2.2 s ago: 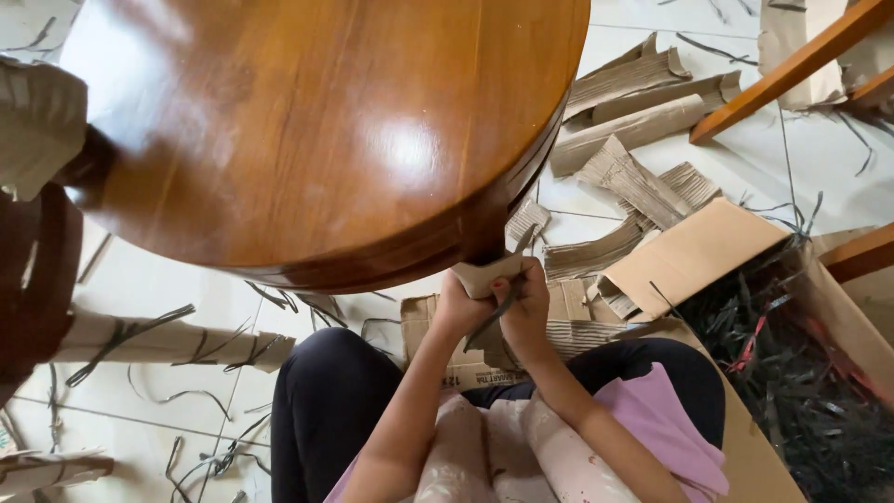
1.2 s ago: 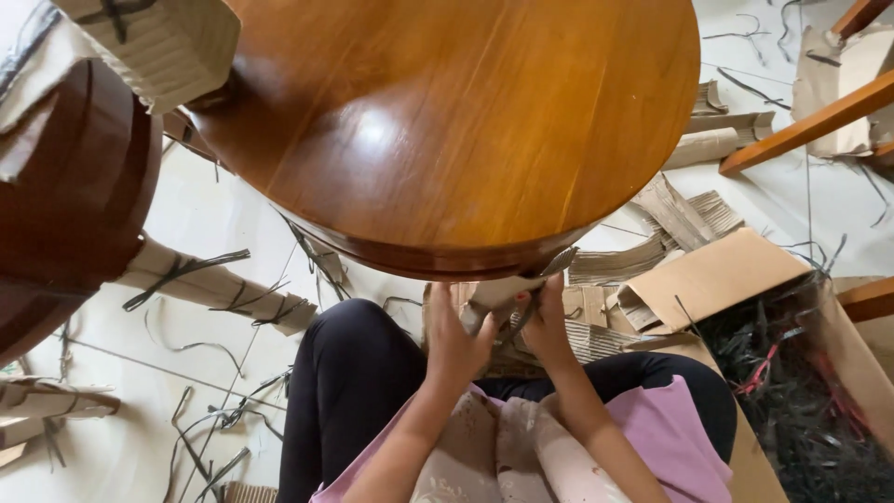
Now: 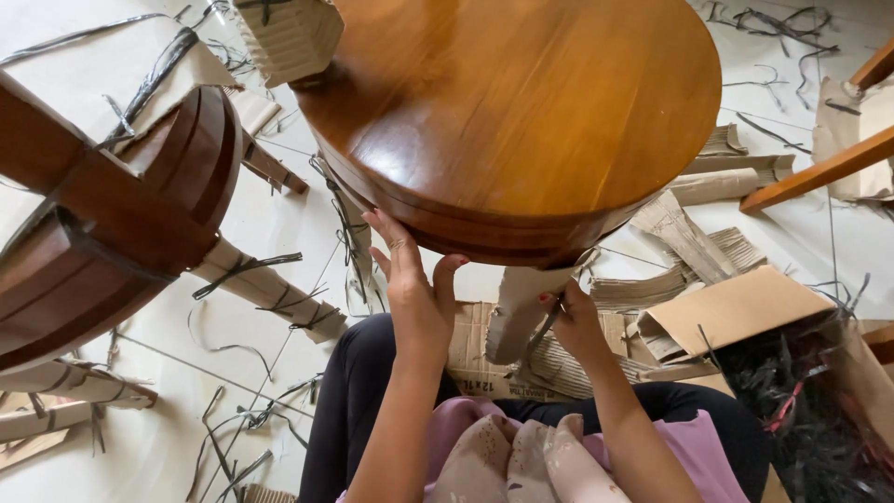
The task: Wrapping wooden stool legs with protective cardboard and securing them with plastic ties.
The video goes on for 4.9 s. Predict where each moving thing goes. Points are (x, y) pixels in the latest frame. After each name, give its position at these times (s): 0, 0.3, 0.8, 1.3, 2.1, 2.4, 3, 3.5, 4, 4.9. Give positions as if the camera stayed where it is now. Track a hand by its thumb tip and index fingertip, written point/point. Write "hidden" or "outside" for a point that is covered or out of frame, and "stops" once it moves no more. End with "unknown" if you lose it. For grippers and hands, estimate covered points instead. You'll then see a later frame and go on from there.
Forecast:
round wooden stool: (510, 115) (508, 119) (500, 131) (478, 144) stops
black plastic tie: (545, 324) (539, 325) (532, 324) (537, 318) (584, 386) (570, 318) (569, 275) (563, 281) (535, 290) (485, 308)
left hand: (467, 253)/(379, 209) (459, 250)/(372, 203) (452, 244)/(361, 201) (501, 298)/(488, 270) (508, 308)/(476, 285) (511, 298)/(499, 293) (508, 294)/(507, 298) (514, 295)/(495, 288) (495, 288)/(506, 268) (509, 283)/(510, 278)
right hand: (543, 296)/(546, 292) (536, 295)/(542, 294) (530, 293)/(532, 291) (529, 284)/(540, 283) (576, 407)/(597, 406) (605, 336)/(596, 340) (575, 282)/(571, 275) (533, 291)/(558, 255) (500, 301)/(519, 267) (508, 287)/(553, 256)

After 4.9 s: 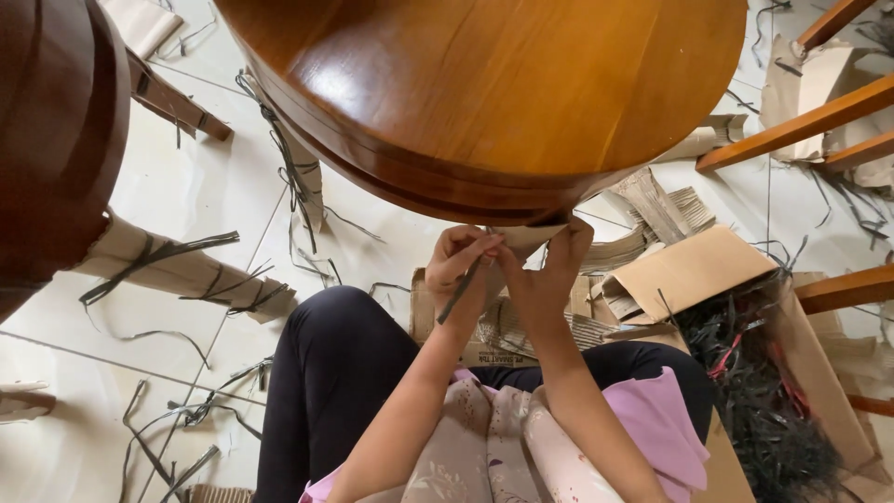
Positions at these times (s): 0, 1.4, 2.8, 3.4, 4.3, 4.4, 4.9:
corrugated cardboard sleeve: (508, 254) (554, 228) (492, 252) stops
black plastic tie: (471, 270) (558, 245) (530, 247) (518, 242) (505, 234) stops
left hand: (496, 241)/(498, 236) (542, 246)/(556, 247) (502, 247)/(502, 247) (478, 226)/(480, 231) (501, 249)/(496, 240) (503, 240)/(506, 237) (453, 294)/(436, 233)
right hand: (494, 245)/(543, 210) (566, 257)/(568, 238) (565, 246)/(536, 273) (541, 269)/(540, 280) (525, 239)/(525, 266) (529, 240)/(527, 265) (534, 239)/(526, 263)

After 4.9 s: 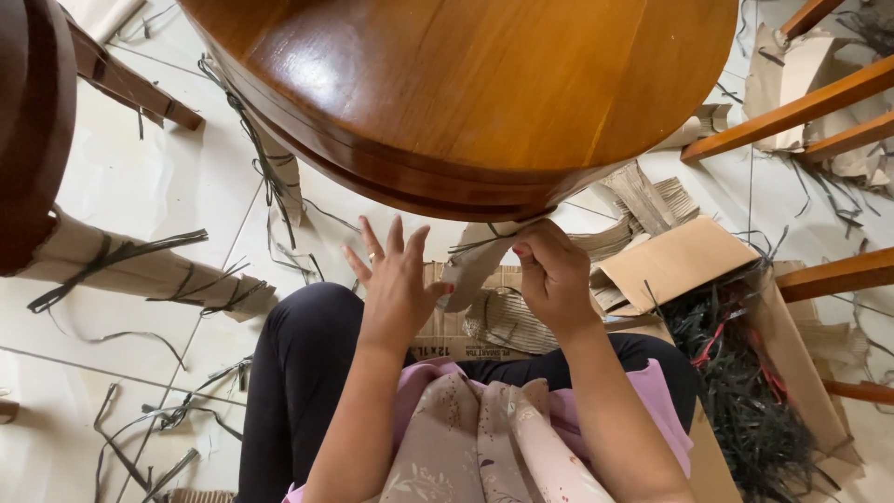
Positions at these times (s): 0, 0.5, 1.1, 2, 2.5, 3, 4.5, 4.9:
black plastic tie: (494, 238) (497, 235) (515, 241) (509, 234) (505, 242) (498, 241) (512, 225) (512, 225)
left hand: (442, 293)/(425, 231) (504, 241)/(493, 232) (488, 234)/(501, 242) (504, 251)/(513, 245) (499, 243)/(491, 237) (495, 261)/(467, 234) (462, 259)/(444, 251) (542, 391)/(531, 372)
right hand: (524, 237)/(517, 262) (525, 237)/(521, 261) (537, 263)/(535, 290) (508, 248)/(512, 244) (517, 254)/(503, 258) (520, 249)/(502, 248) (550, 253)/(566, 233) (550, 347)/(549, 343)

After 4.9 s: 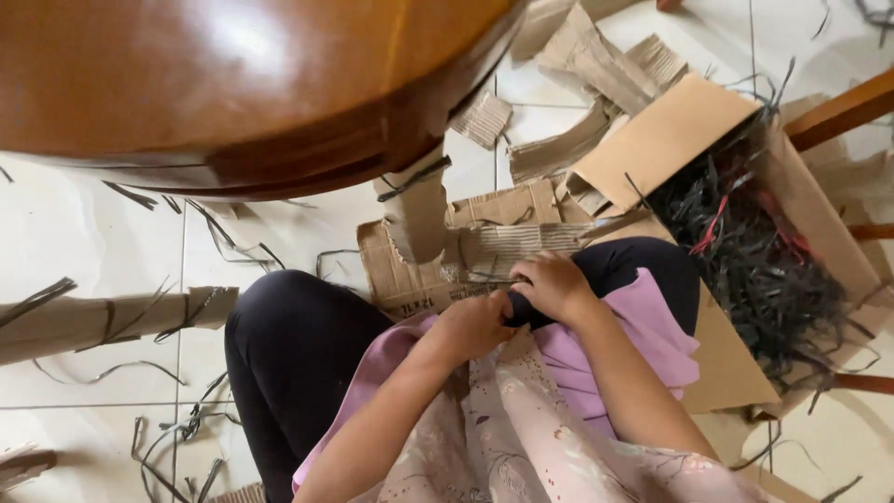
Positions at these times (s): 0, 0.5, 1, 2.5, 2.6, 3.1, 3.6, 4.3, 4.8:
thin black plastic tie: (492, 224) (487, 219) (493, 217) (485, 224) (482, 220) (464, 157) (396, 184) (440, 224) (451, 215)
left hand: (513, 331)/(501, 314) (511, 317)/(515, 310) (465, 284)/(459, 272) (438, 236)/(442, 236) (425, 237)/(426, 233) (388, 201)/(392, 203) (336, 186)/(357, 175) (393, 241)/(398, 240) (417, 219)/(405, 214)
right hand: (517, 284)/(517, 279) (490, 225)/(479, 208) (521, 209)/(514, 209) (515, 225)/(510, 224) (521, 214)/(522, 219) (466, 159)/(460, 161) (437, 177)/(436, 173) (427, 222)/(426, 223) (435, 230)/(428, 229)

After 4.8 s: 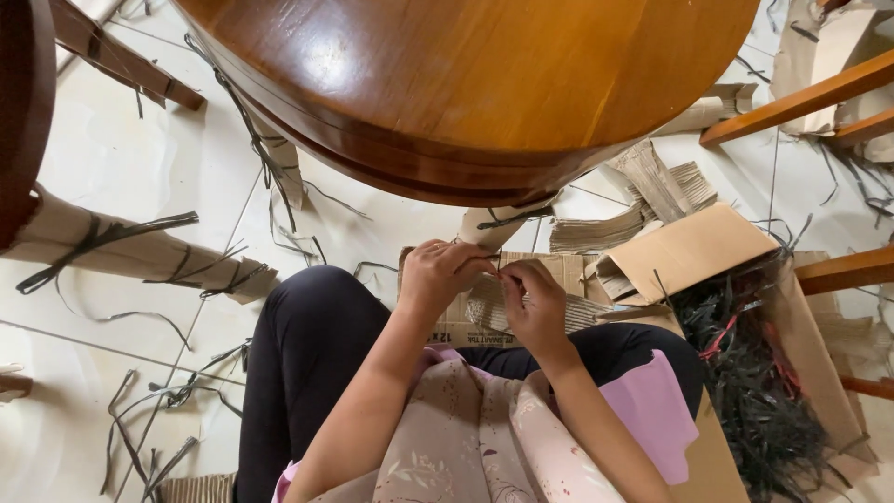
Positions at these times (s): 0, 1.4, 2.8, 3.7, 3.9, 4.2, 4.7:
thin black plastic tie: (496, 264) (476, 251) (483, 248) (481, 254) stops
left hand: (491, 260)/(482, 254) (465, 246)/(469, 242) (454, 237)/(471, 241) (452, 236)/(463, 244) (452, 234)/(462, 242) (454, 234)/(465, 245) (484, 265)/(477, 250)
right hand: (504, 274)/(499, 271) (493, 265)/(476, 258) (503, 252)/(504, 259) (489, 286)/(484, 284) (501, 269)/(506, 259) (478, 263)/(477, 259) (485, 260)/(487, 258)

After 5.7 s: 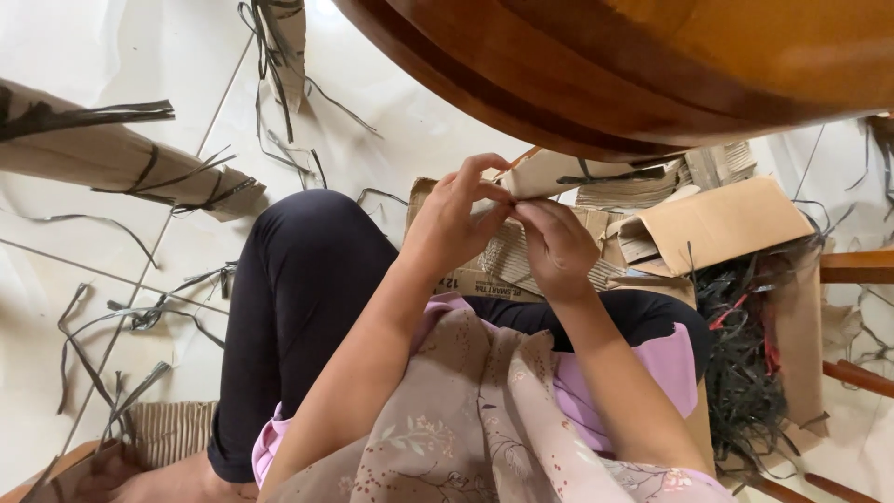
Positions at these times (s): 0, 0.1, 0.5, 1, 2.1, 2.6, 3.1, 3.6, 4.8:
left hand: (502, 215)/(504, 168) (500, 215)/(500, 167) (492, 199)/(487, 152) (504, 212)/(462, 147) (501, 212)/(472, 156) (505, 213)/(471, 171) (495, 202)/(456, 172) (491, 268)/(494, 240) (708, 368)/(718, 376)
right hand: (518, 208)/(516, 205) (520, 211)/(515, 206) (519, 216)/(507, 206) (516, 207)/(510, 194) (516, 201)/(510, 204) (513, 213)/(513, 211) (522, 205)/(534, 203) (543, 269)/(554, 259) (726, 348)/(736, 345)

